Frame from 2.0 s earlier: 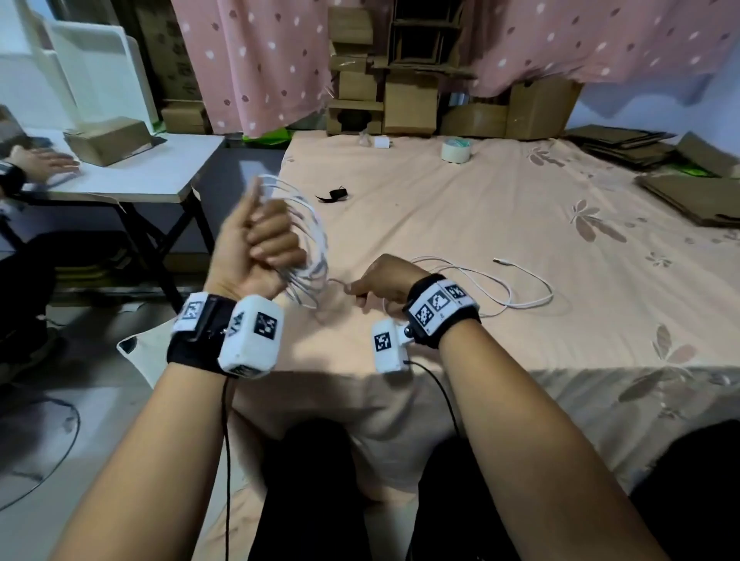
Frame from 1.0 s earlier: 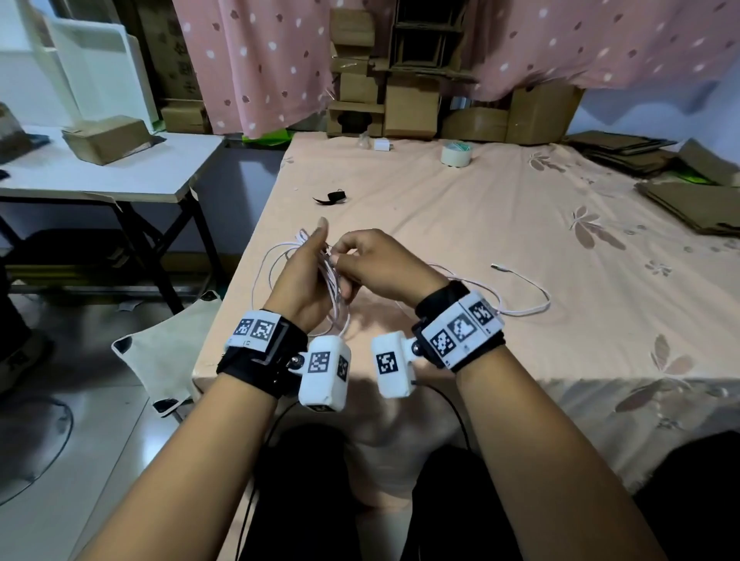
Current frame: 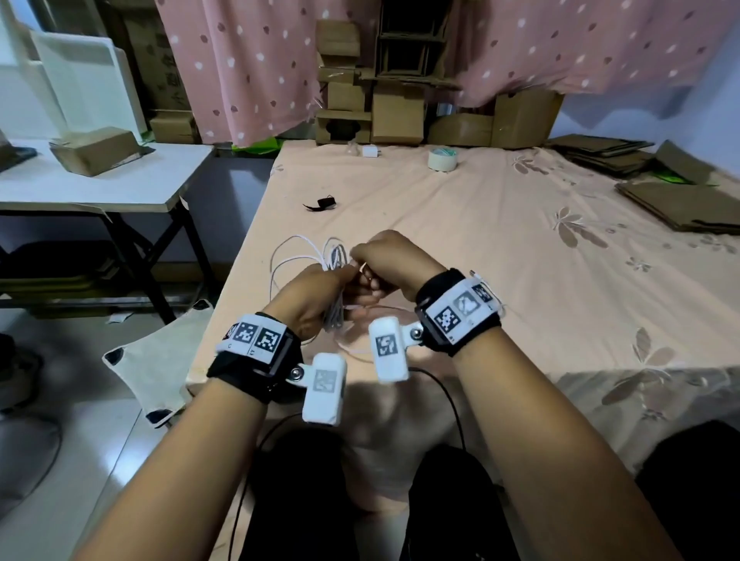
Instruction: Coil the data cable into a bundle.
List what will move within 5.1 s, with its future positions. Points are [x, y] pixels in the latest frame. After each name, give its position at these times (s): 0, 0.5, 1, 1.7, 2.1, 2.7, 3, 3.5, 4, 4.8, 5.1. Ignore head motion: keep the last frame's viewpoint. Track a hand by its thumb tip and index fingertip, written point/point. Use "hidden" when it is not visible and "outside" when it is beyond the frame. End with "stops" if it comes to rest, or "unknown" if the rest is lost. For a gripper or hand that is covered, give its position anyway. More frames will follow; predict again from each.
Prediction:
white data cable: [333, 266] [326, 272] [257, 258] [299, 259] [257, 253] [237, 269] [297, 266] [341, 283] [316, 271] [341, 285] [314, 285]
left hand: [356, 263]/[369, 283] [337, 239]/[351, 252] [217, 228]/[203, 247] [338, 224]/[379, 254] [251, 221]/[264, 234] [194, 225]/[205, 238] [303, 231]/[284, 250] [356, 248]/[369, 270] [298, 223]/[307, 241] [332, 237]/[369, 266] [314, 236]/[316, 252]
right hand: [361, 261]/[360, 273] [344, 289]/[338, 267] [389, 304]/[401, 321] [334, 270]/[348, 289] [379, 313]/[401, 337] [464, 227]/[480, 241] [422, 215]/[420, 229] [332, 218]/[349, 239] [335, 283]/[337, 278] [352, 254]/[347, 263] [353, 270]/[345, 240]

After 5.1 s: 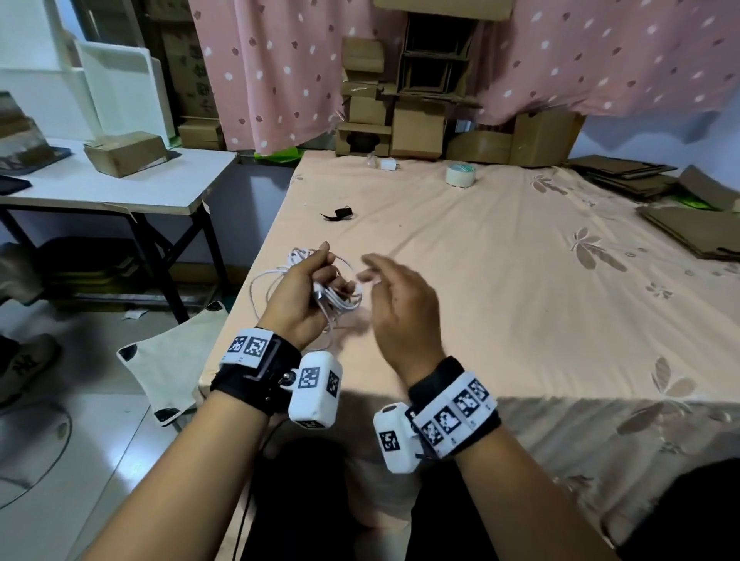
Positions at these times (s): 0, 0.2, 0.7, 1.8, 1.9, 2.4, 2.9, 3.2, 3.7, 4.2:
white data cable: [330, 295] [369, 276] [404, 272] [365, 256] [369, 256] [368, 265] [378, 275] [381, 279] [365, 278] [378, 285]
left hand: [332, 246]/[334, 262] [366, 277]/[334, 290] [419, 304]/[399, 294] [350, 262]/[351, 254] [353, 262]/[357, 254] [354, 264]/[356, 254] [366, 264]/[363, 265] [372, 269]/[364, 270] [357, 263]/[349, 269] [372, 264]/[366, 271]
right hand: [370, 282]/[363, 253] [355, 302]/[379, 237] [395, 301]/[371, 252] [388, 252]/[361, 239] [384, 251]/[362, 237] [363, 279]/[368, 285] [380, 255]/[375, 264] [394, 253]/[394, 260] [367, 265]/[371, 251] [393, 267]/[390, 267]

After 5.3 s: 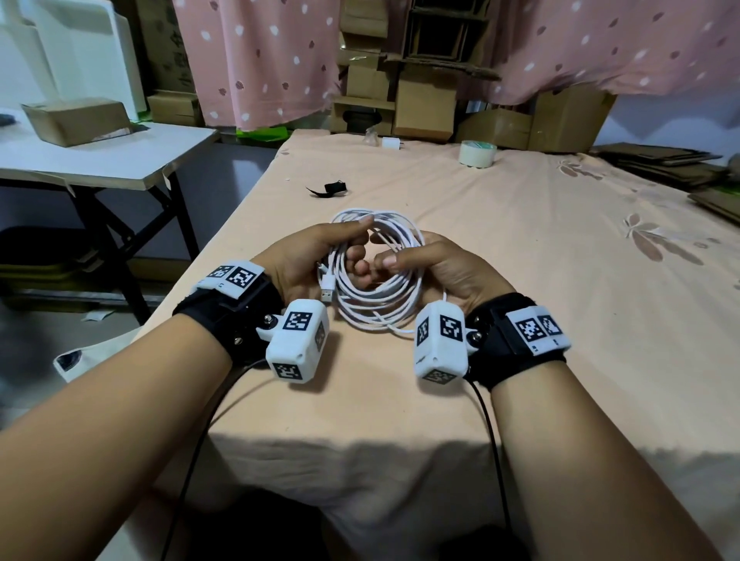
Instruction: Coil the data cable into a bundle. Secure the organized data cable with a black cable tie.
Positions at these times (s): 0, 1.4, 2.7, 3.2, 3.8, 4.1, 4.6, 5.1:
white data cable: [375, 273] [379, 261] [372, 237] [372, 237] [373, 234] [371, 242] [378, 254] [375, 250]
black cable tie strap: [332, 189] [332, 189] [332, 189] [331, 188] [331, 186] [335, 202] [314, 213] [324, 201]
left hand: [372, 221]/[355, 245] [375, 238]/[375, 245] [370, 199]/[359, 215] [323, 206]/[328, 200] [327, 202]/[325, 189] [329, 203]/[321, 200] [307, 211]/[309, 217] [343, 203]/[334, 214]
right hand: [381, 269]/[360, 247] [390, 249]/[401, 253] [392, 213]/[387, 205] [391, 214]/[383, 215] [389, 215]/[381, 216] [390, 219]/[384, 221] [399, 233]/[395, 235] [393, 228]/[392, 230]

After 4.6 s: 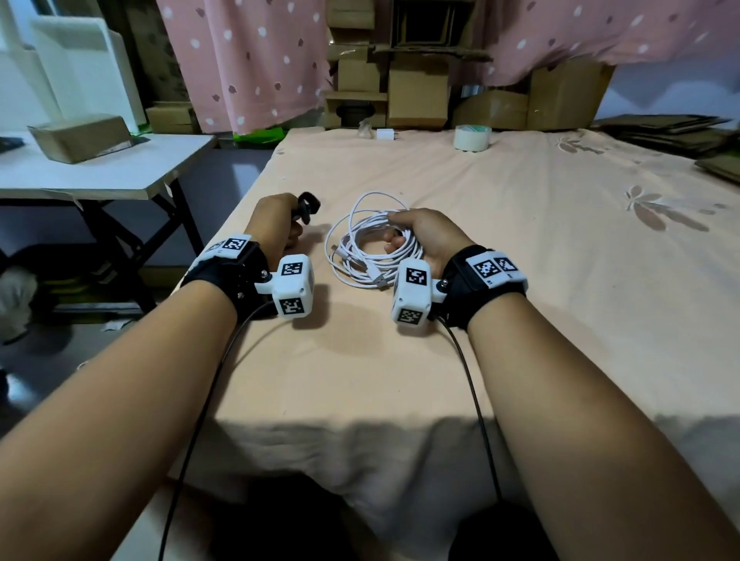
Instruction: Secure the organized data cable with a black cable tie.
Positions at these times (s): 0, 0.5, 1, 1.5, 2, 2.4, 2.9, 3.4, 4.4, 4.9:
black cable tie strap: [306, 207] [315, 194] [315, 191] [324, 185] [360, 197] [362, 203] [362, 215] [361, 224] [380, 228] [377, 209]
left hand: [299, 205]/[301, 212] [335, 195]/[327, 206] [321, 183]/[325, 210] [329, 181]/[339, 182] [375, 211]/[369, 196] [372, 220]/[356, 209] [359, 198]/[360, 216] [372, 213]/[376, 225] [386, 207]/[370, 228] [360, 180]/[353, 205]
right hand: [391, 221]/[388, 223] [386, 216]/[385, 218] [388, 212]/[389, 217] [388, 217]/[381, 217] [379, 203]/[372, 217] [369, 211]/[370, 198] [374, 215]/[375, 213] [378, 228]/[373, 217] [388, 234]/[365, 233] [384, 232]/[373, 227]

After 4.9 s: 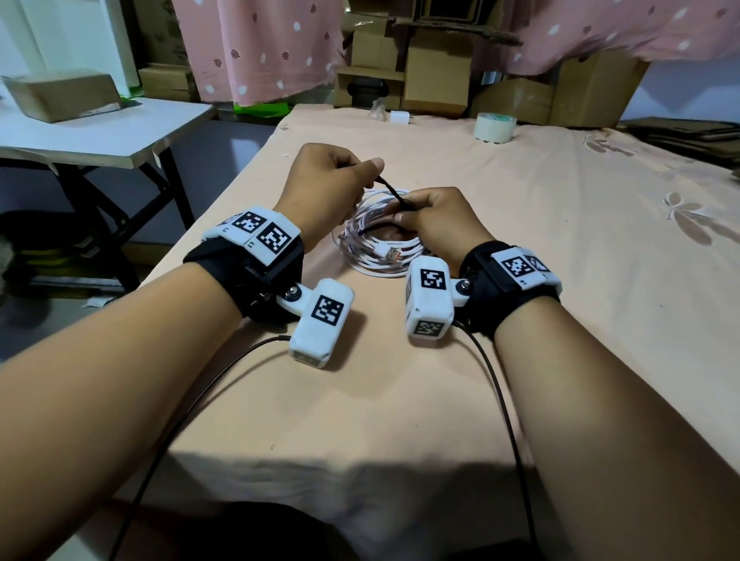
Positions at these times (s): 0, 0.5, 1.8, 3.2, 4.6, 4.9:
white data cable: [379, 237] [381, 231] [390, 215] [396, 194] [410, 215] [408, 211]
black cable tie strap: [395, 197] [367, 209] [394, 181] [369, 165] [378, 185] [376, 180]
left hand: [378, 161]/[368, 191] [325, 197]/[318, 213] [382, 141]/[367, 208] [366, 173]/[370, 180] [374, 198]/[391, 198] [368, 196]/[375, 186]
right hand: [400, 224]/[388, 218] [409, 234]/[390, 211] [418, 209]/[399, 178] [440, 175]/[443, 166] [409, 182]/[386, 187] [414, 179]/[395, 179]

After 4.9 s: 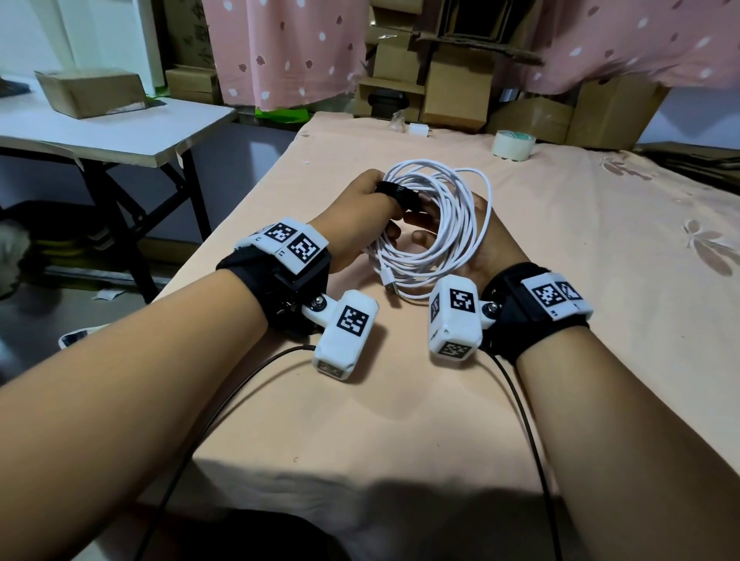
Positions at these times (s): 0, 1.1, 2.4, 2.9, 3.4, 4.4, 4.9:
white data cable: [430, 227] [430, 219] [417, 214] [415, 222] [417, 230] [418, 218] [416, 219]
black cable tie strap: [400, 194] [396, 192] [394, 200] [395, 207] [400, 213] [377, 184] [380, 184]
left hand: [390, 210]/[397, 200] [408, 189]/[404, 190] [403, 194]/[411, 207] [409, 202]/[426, 222] [415, 208]/[417, 224] [405, 190]/[391, 199] [405, 192]/[392, 199]
right hand: [439, 196]/[421, 196] [430, 207]/[414, 211] [409, 203]/[395, 212] [428, 204]/[411, 201] [410, 208]/[389, 221] [418, 219]/[416, 224] [418, 222]/[411, 221]

